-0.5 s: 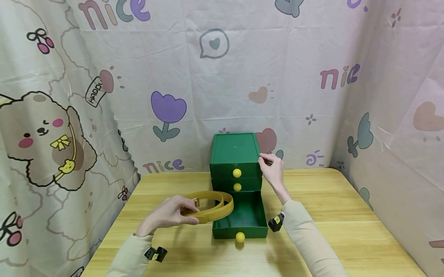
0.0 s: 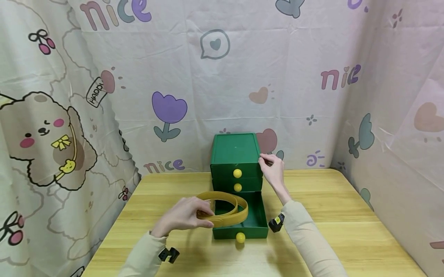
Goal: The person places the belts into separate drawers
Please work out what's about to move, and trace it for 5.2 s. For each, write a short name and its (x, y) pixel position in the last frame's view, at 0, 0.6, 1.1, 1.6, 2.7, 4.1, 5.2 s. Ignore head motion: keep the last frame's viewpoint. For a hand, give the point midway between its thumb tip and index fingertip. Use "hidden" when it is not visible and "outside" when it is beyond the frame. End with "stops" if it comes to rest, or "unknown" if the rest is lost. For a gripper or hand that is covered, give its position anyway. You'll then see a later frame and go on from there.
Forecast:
coiled yellow belt: (221, 209) (233, 211) (239, 212) (240, 210) (239, 207) stops
left hand: (209, 226) (226, 229) (235, 229) (238, 226) (232, 222) (229, 220) (232, 225)

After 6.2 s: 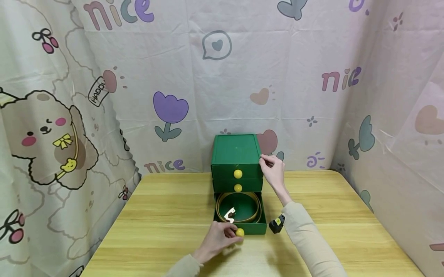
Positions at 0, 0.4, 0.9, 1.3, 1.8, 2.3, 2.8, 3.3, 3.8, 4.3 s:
green drawer with yellow knob: (239, 215) (239, 215) (240, 215) (240, 214) (241, 213) (240, 212) (240, 212) (240, 211) (239, 209) (239, 206)
left hand: (236, 239) (236, 239) (237, 237) (237, 236) (238, 234) (238, 232) (238, 230) (237, 228) (236, 224) (236, 220)

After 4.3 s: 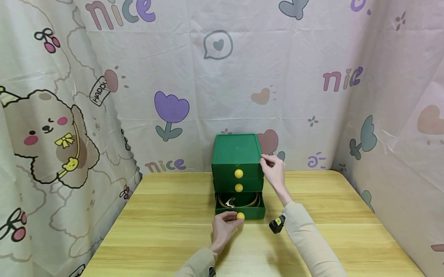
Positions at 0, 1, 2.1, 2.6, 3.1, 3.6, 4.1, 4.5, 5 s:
green drawer with yellow knob: (240, 206) (240, 203) (239, 200) stops
left hand: (236, 220) (236, 212) (235, 207) (235, 206) stops

